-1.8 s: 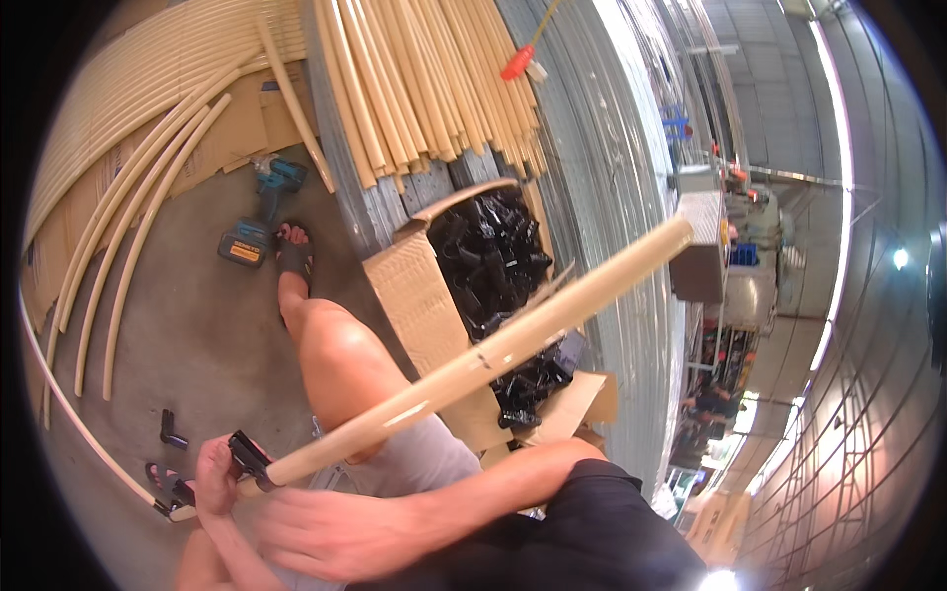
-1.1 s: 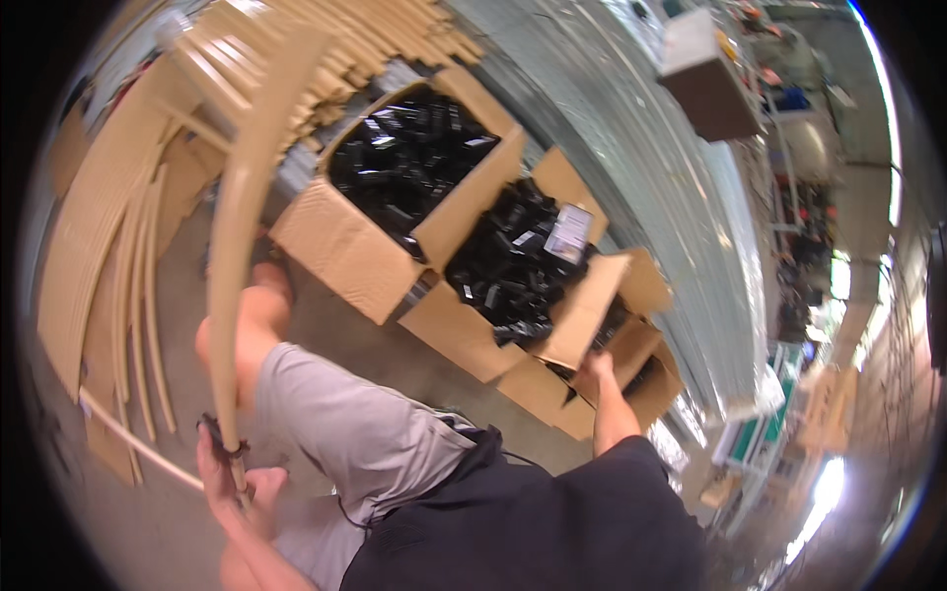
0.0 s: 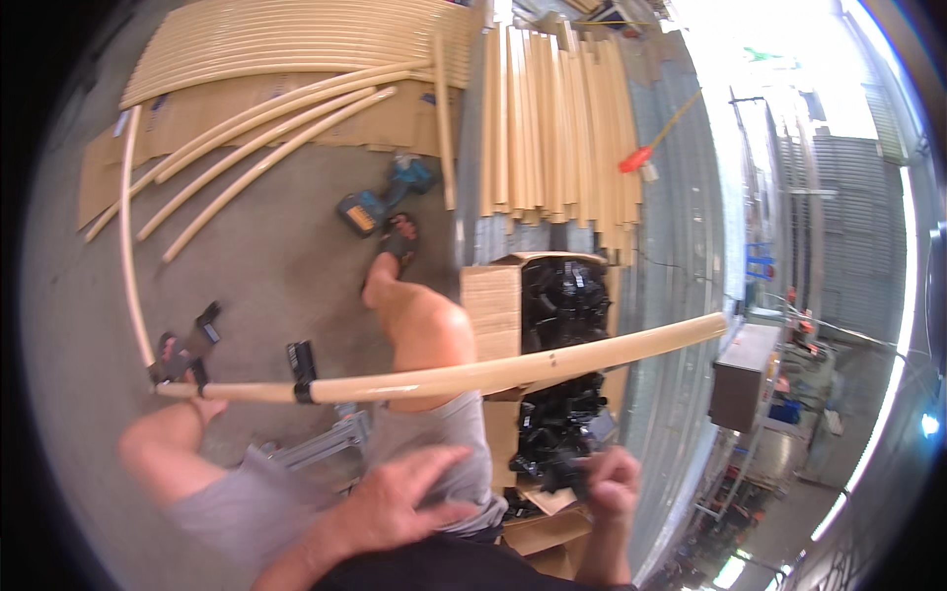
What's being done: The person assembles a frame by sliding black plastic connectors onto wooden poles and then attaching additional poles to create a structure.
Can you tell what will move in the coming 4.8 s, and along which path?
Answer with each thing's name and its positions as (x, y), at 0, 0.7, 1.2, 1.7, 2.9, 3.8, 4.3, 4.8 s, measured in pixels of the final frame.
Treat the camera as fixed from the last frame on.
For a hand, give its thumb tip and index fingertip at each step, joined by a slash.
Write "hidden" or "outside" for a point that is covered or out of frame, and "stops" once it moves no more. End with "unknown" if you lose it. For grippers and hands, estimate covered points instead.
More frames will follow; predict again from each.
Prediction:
black connector half: (565, 473) (414, 445) hidden hidden (390, 450) (454, 451) (436, 452) (429, 458)
black connector half: (571, 476) (417, 474) hidden hidden (376, 454) (439, 449) (425, 445) (424, 448)
left hand: (471, 503)/(465, 457) (393, 469)/(402, 424) (405, 478)/(407, 435) (391, 486)/(380, 458) (385, 477)/(364, 446) (439, 474)/(426, 437) (420, 471)/(416, 441) (417, 478)/(415, 447)
right hand: (598, 484)/(597, 478) (423, 476)/(433, 452) (432, 497)/(430, 483) (420, 496)/(423, 481) (423, 484)/(435, 467) (497, 459)/(484, 447) (464, 474)/(475, 461) (443, 480)/(453, 472)

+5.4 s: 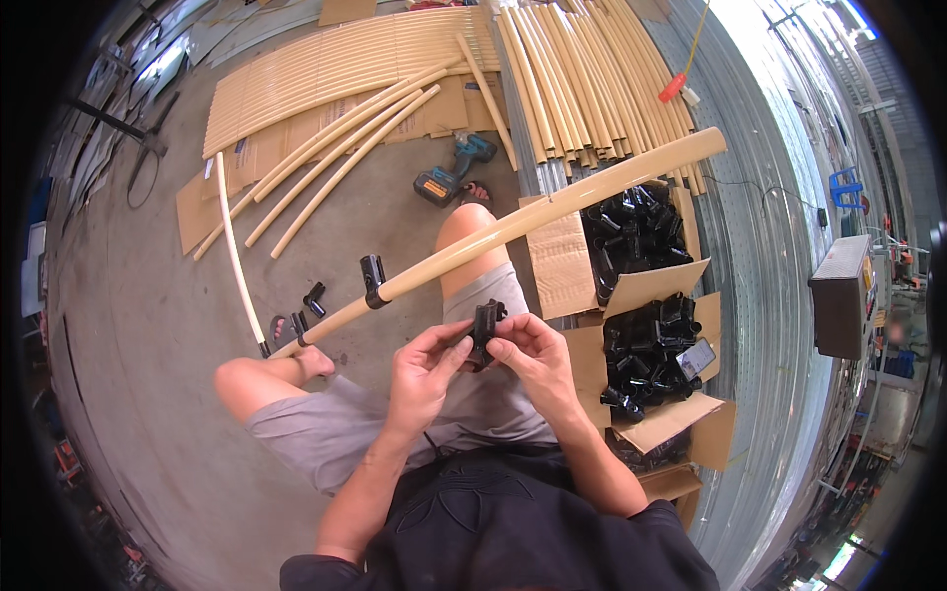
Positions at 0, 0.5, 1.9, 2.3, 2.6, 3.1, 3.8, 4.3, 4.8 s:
black connector half: (482, 331) (477, 313) (481, 320) (509, 328) (511, 374) (535, 355) (542, 257) (551, 207) (546, 193)
black connector half: (490, 332) (508, 350) (482, 368) (482, 384) (482, 384) (482, 384) (540, 301) (550, 278) (539, 290)
left hand: (468, 345)/(472, 323) (459, 326)/(468, 315) (469, 325)/(476, 318) (499, 332)/(505, 323) (507, 371)/(513, 366) (473, 320)/(465, 323) (534, 202)/(529, 194) (552, 174)/(552, 216) (544, 208)/(537, 184)
right hand: (492, 341)/(494, 330) (506, 356)/(511, 342) (464, 368)/(472, 347) (537, 322)/(514, 333) (519, 363)/(515, 360) (544, 349)/(535, 350) (535, 296)/(541, 260) (568, 273)/(562, 252) (538, 278)/(538, 249)

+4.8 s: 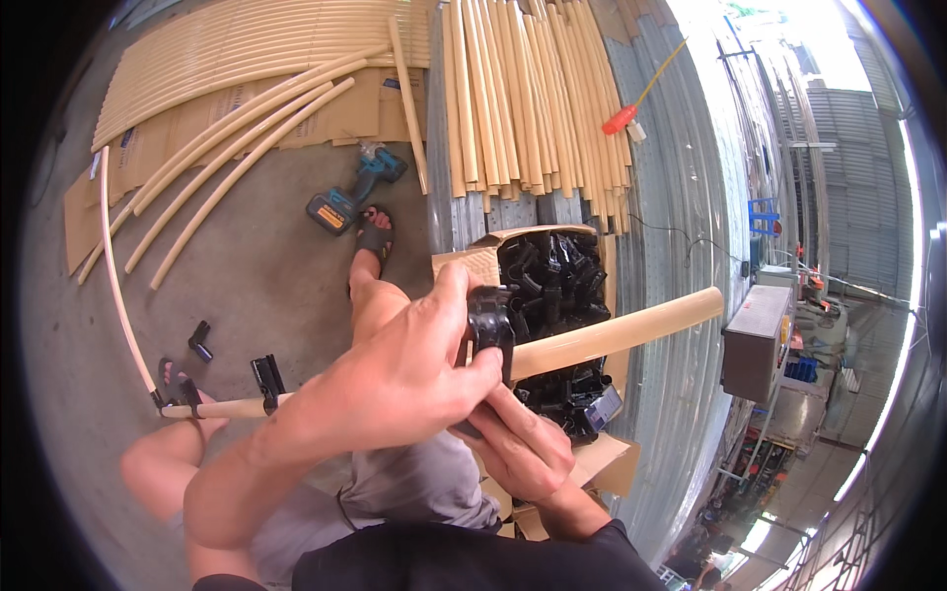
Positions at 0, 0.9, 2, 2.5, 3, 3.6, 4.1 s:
black connector half: (490, 328) (530, 315) (521, 314) (546, 302) (563, 302) stops
black connector half: (468, 427) (567, 434) (575, 396) (579, 395) (579, 397) (592, 344) (577, 338)
left hand: (487, 356)/(476, 306) (545, 324)/(536, 302) (539, 332)/(520, 302) (559, 315)/(539, 298) (585, 311)/(562, 317) (590, 362)/(581, 326) (578, 364)/(578, 321)
right hand: (469, 422)/(474, 403) (558, 438)/(577, 422) (574, 400)/(592, 391) (576, 397)/(594, 390) (577, 399)/(597, 390) (588, 353)/(609, 340) (588, 374)/(601, 346)

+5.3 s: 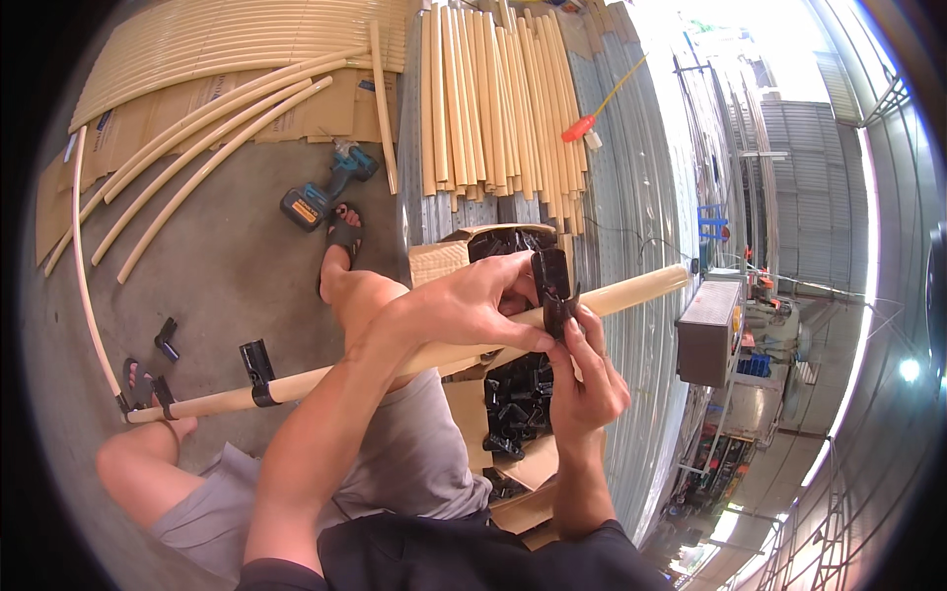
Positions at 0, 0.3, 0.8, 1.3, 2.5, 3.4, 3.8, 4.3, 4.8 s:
black connector half: (559, 315) (558, 301) (554, 292) (557, 296) (557, 295) (559, 293) stops
left hand: (550, 352)/(557, 302) (545, 355)/(563, 302) (549, 340)/(564, 292) (550, 343)/(555, 303) (481, 280)/(478, 286) (538, 277)/(545, 278) (543, 291)/(559, 283) (544, 296)/(562, 279) (542, 293)/(556, 276)
right hand: (558, 337)/(571, 320) (552, 332)/(573, 312) (563, 311)/(581, 300) (563, 317)/(545, 241) (560, 321)/(542, 254) (560, 319)/(542, 252) (568, 320)/(552, 253) stops

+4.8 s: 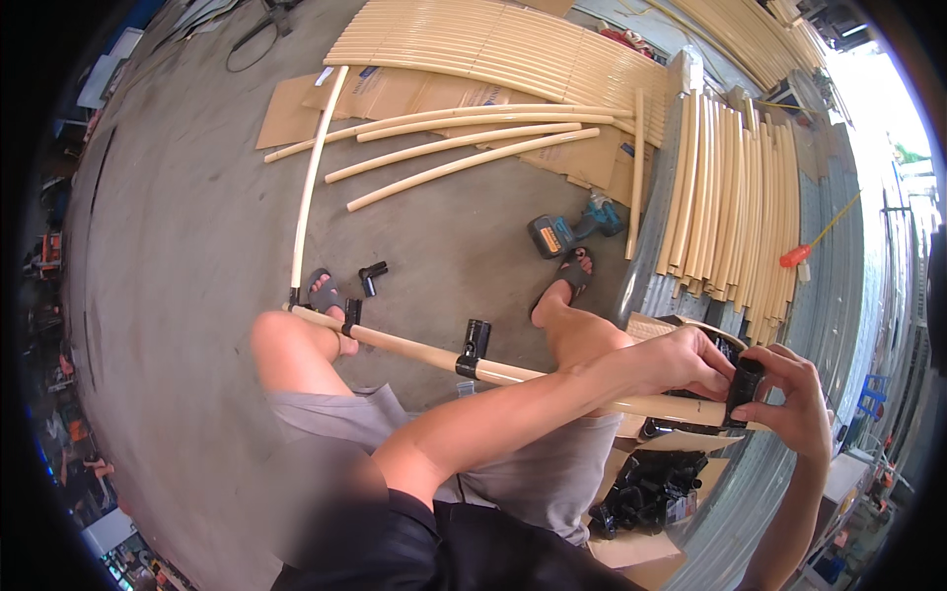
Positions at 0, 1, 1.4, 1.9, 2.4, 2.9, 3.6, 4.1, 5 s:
left hand: (728, 389)/(742, 382) (722, 358)/(732, 372) (730, 360)/(735, 367) (750, 379)/(740, 381) (752, 374)/(738, 372) (752, 376)/(740, 373) (755, 377)/(744, 373) stops
right hand: (734, 423)/(747, 358) (728, 415)/(738, 355) (727, 415)/(737, 353) (739, 416)/(756, 406) (737, 418)/(747, 405) stops

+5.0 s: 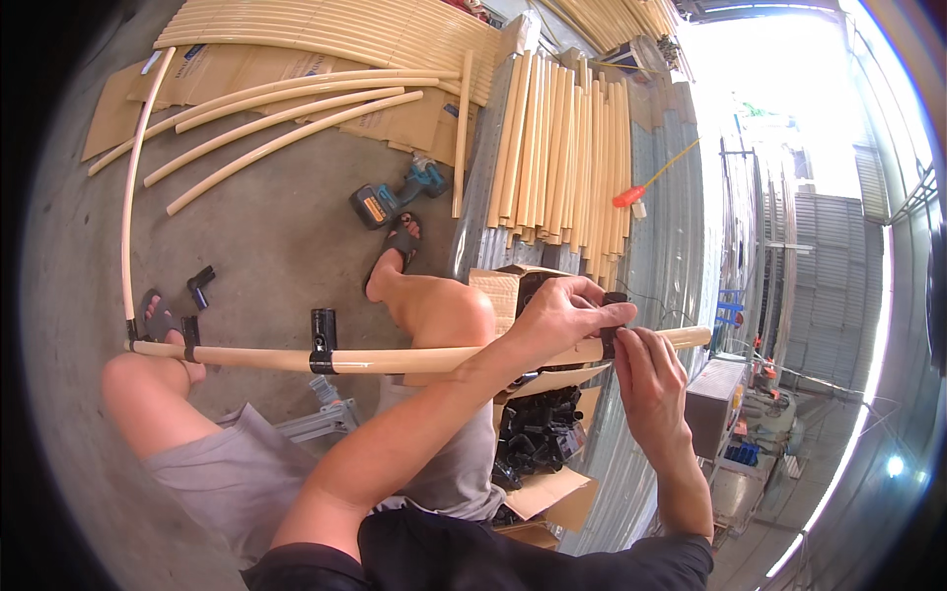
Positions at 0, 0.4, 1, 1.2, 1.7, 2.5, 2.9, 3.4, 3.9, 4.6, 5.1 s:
long beige pole with black connectors: (429, 361) (429, 361) (429, 361) (429, 361) (429, 361) (429, 361) (429, 361) (429, 361) (429, 361) (429, 361) (405, 353)
left hand: (628, 312)/(607, 307) (624, 310)/(605, 304) (624, 307)/(607, 306) (625, 309)/(607, 307) (621, 308)/(608, 302) (625, 309)/(607, 304) (618, 304)/(609, 300) (619, 300)/(607, 301) (617, 303)/(601, 301) (614, 298)/(599, 301) (604, 286)/(600, 290)
right hand: (623, 353)/(625, 331) (622, 346)/(628, 331) (614, 346)/(623, 346) (619, 338)/(634, 344) (613, 342)/(628, 332) (614, 346)/(624, 336) (612, 345)/(624, 337) stops

